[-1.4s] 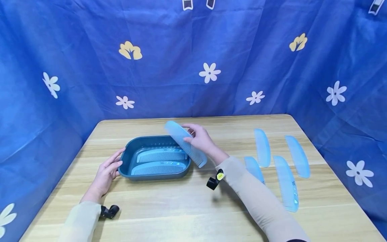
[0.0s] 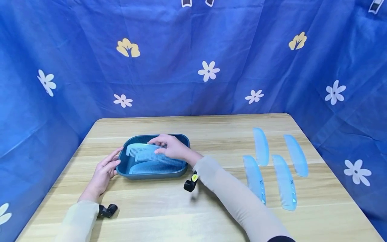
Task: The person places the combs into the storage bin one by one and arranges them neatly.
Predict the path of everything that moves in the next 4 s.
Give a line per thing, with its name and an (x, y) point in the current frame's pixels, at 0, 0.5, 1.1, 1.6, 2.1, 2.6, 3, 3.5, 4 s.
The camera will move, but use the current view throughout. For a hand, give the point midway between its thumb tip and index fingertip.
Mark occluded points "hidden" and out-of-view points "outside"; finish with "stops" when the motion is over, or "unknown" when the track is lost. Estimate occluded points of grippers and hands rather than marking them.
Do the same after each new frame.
light blue plastic comb: (152, 153) (155, 166) stops
right hand: (139, 148) (141, 159) (146, 155) (152, 151) (161, 146) (173, 143) (182, 138) (193, 138) (203, 140)

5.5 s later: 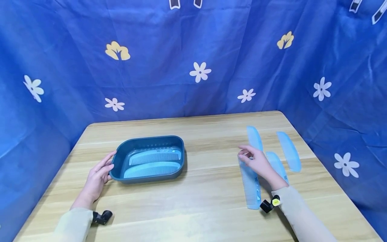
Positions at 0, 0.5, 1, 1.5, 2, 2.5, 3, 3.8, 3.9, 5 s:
light blue plastic comb: (250, 182) (250, 182) (250, 182) (250, 180) (250, 180) (249, 179) (250, 178) (243, 171) (241, 170) (225, 160)
right hand: (229, 151) (240, 158) (240, 165) (237, 168) (237, 169) (238, 166) (238, 164) (232, 157) (231, 156) (214, 146)

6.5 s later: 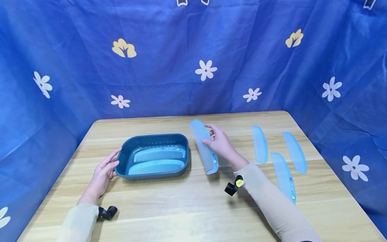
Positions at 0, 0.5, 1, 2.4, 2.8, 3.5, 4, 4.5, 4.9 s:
light blue plastic comb: (204, 147) (194, 141) (181, 137) (158, 145) (158, 153) stops
right hand: (193, 133) (181, 127) (167, 124) (141, 140) (143, 148) (147, 145) (151, 141) (155, 137) (159, 135)

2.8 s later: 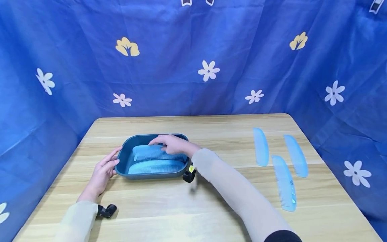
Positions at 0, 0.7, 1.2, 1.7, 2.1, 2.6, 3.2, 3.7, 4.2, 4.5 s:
right hand: (145, 147) (148, 145) (152, 141) (156, 137) (161, 134) (169, 132) (182, 131) (191, 131) (200, 130) (206, 129)

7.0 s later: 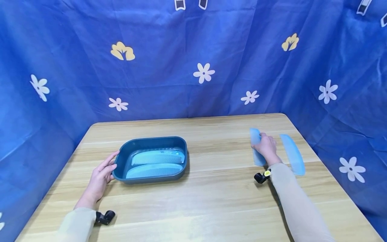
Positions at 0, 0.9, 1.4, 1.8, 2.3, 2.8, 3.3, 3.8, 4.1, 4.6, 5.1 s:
light blue plastic comb: (258, 147) (258, 146) (256, 145) (251, 146) (244, 147) (234, 149) (227, 150) (215, 150) (208, 147) (195, 141) (177, 137)
right hand: (248, 139) (254, 139) (251, 136) (245, 136) (238, 137) (227, 137) (219, 139) (207, 138) (200, 135) (186, 129) (168, 126)

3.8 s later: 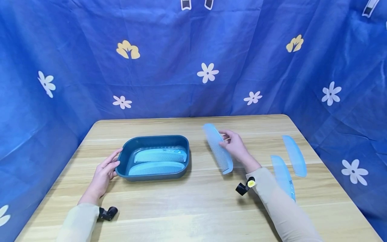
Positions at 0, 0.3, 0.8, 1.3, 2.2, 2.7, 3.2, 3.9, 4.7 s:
light blue plastic comb: (218, 149) (211, 146) (198, 139) (181, 135) (160, 138) (157, 144) (159, 151) stops
right hand: (209, 137) (203, 134) (189, 128) (171, 125) (149, 131) (144, 139) (144, 147) (149, 142) (165, 133)

